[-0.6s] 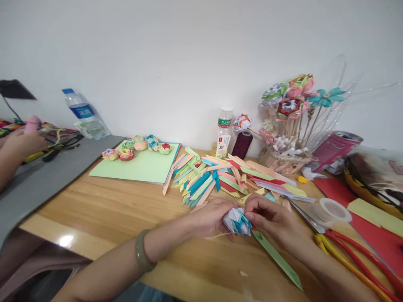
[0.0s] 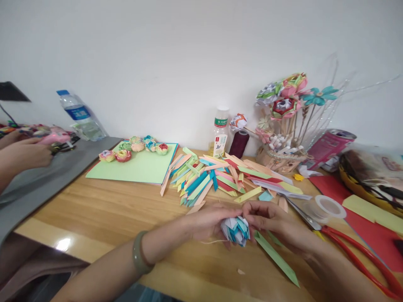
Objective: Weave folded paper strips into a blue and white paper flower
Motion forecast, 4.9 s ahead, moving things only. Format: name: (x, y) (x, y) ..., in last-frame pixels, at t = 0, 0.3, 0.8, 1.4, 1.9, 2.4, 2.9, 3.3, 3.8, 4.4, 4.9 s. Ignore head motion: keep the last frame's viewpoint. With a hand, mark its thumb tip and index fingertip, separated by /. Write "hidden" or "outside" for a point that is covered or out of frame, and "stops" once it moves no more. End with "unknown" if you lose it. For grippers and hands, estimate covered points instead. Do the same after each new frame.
blue and white paper flower: (236, 230) (235, 209) (241, 214) (237, 201) (236, 200) (235, 201) (235, 200) (233, 200) (234, 201) stops
left hand: (243, 208)/(249, 224) (231, 194)/(245, 197) (234, 197)/(246, 200) (242, 207)/(242, 189) (241, 212)/(242, 192) (240, 212)/(242, 194) (242, 211)/(239, 191) (241, 211)/(238, 192) (242, 213)/(239, 194) (244, 214)/(239, 193) (244, 216)/(239, 196)
right hand: (245, 215)/(247, 221) (255, 196)/(254, 197) (249, 206)/(243, 206) (252, 201)/(251, 206) (245, 204)/(246, 208) (248, 207)/(245, 210) (246, 205)/(242, 212) (242, 205)/(242, 212) (242, 204)/(244, 214) (243, 206)/(243, 213) (242, 208)/(244, 216)

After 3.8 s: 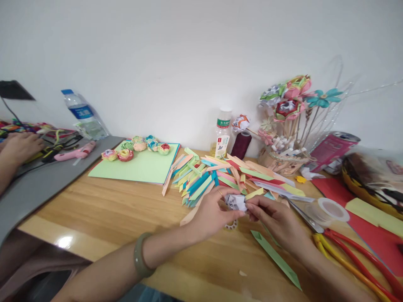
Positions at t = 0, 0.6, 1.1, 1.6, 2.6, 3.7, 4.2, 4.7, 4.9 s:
blue and white paper flower: (236, 202) (237, 204) (236, 205) (235, 204) (235, 207) (237, 220) (235, 230) (233, 224) (232, 223)
left hand: (244, 214)/(241, 195) (246, 215)/(240, 194) (246, 217)/(241, 197) (246, 218)/(241, 197) (244, 220)/(242, 202) (233, 197)/(247, 224) (243, 211)/(249, 239) (238, 208)/(246, 232) (236, 208)/(245, 225)
right hand: (245, 205)/(246, 215) (245, 208)/(245, 215) (244, 209)/(246, 218) (245, 211)/(243, 218) (239, 219)/(247, 223) (244, 211)/(237, 212) (244, 221)/(252, 229) (245, 213)/(248, 222) (241, 216)/(246, 227)

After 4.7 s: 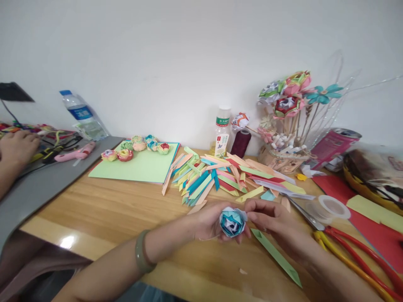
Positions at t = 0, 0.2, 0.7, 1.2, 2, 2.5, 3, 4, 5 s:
blue and white paper flower: (233, 222) (232, 222) (233, 223) (233, 223) (234, 224) (233, 213) (240, 211) (239, 199) (238, 200)
left hand: (237, 206)/(246, 231) (236, 207)/(245, 223) (237, 209)/(245, 226) (236, 208)/(247, 230) (237, 211)/(247, 232) (229, 189)/(249, 214) (234, 195)/(245, 201) (245, 208)/(242, 184) (244, 213)/(243, 187)
right hand: (244, 211)/(248, 220) (240, 214)/(246, 225) (240, 217)/(246, 225) (245, 211)/(248, 222) (240, 215)/(248, 223) (254, 200)/(258, 209) (251, 205)/(243, 204) (251, 201)/(249, 205) (244, 208)/(249, 208)

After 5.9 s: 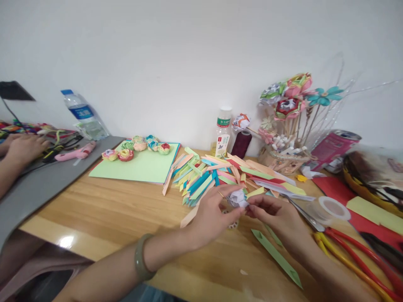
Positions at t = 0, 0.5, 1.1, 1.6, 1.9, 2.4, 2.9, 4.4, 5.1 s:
left hand: (242, 209)/(244, 187) (241, 207)/(241, 187) (242, 208)/(240, 187) (244, 210)/(242, 186) (247, 212)/(244, 186) (245, 209)/(244, 183) (246, 211)/(244, 186) (240, 212)/(246, 195) (240, 211)/(243, 189)
right hand: (246, 205)/(244, 205) (248, 203)/(242, 202) (244, 205)/(243, 208) (245, 208)/(245, 214) (246, 210)/(246, 215) (250, 208)/(242, 209) (246, 210)/(245, 216) (245, 206)/(245, 209) (246, 204)/(246, 214)

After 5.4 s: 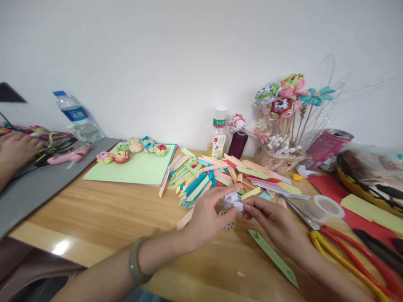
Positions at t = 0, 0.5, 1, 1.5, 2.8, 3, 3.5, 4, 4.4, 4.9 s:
left hand: (236, 209)/(239, 187) (236, 208)/(238, 186) (238, 214)/(241, 187) (238, 211)/(240, 187) (241, 213)/(240, 186) (239, 210)/(237, 183) (242, 214)/(240, 184) (244, 214)/(240, 186) (240, 208)/(236, 189) (239, 209)/(231, 181)
right hand: (243, 206)/(240, 214) (242, 208)/(240, 214) (240, 212)/(241, 217) (241, 210)/(239, 214) (241, 212)/(242, 217) (244, 208)/(238, 212) (243, 213)/(241, 215) (246, 206)/(242, 208) (250, 216)/(241, 206) (254, 209)/(250, 209)

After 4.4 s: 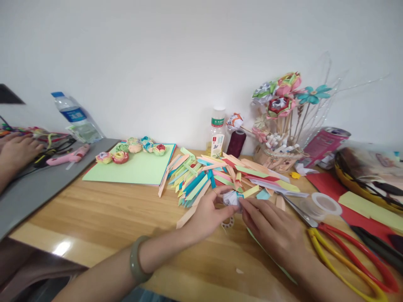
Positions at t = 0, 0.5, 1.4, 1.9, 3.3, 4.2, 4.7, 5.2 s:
blue and white paper flower: (232, 199) (230, 195) (231, 201) (229, 197) (232, 212) (233, 213) (234, 205) (236, 206)
left hand: (238, 206)/(235, 188) (238, 207)/(229, 180) (244, 219)/(236, 185) (239, 211)/(232, 186) (227, 192)/(239, 198) (231, 198)/(243, 201) (237, 211)/(247, 189) (239, 215)/(249, 198)
right hand: (248, 214)/(239, 204) (252, 207)/(248, 207) (245, 209)/(246, 211) (245, 204)/(245, 197) (246, 212)/(236, 203) (246, 211)/(240, 208) (241, 206)/(244, 211) (243, 210)/(238, 211)

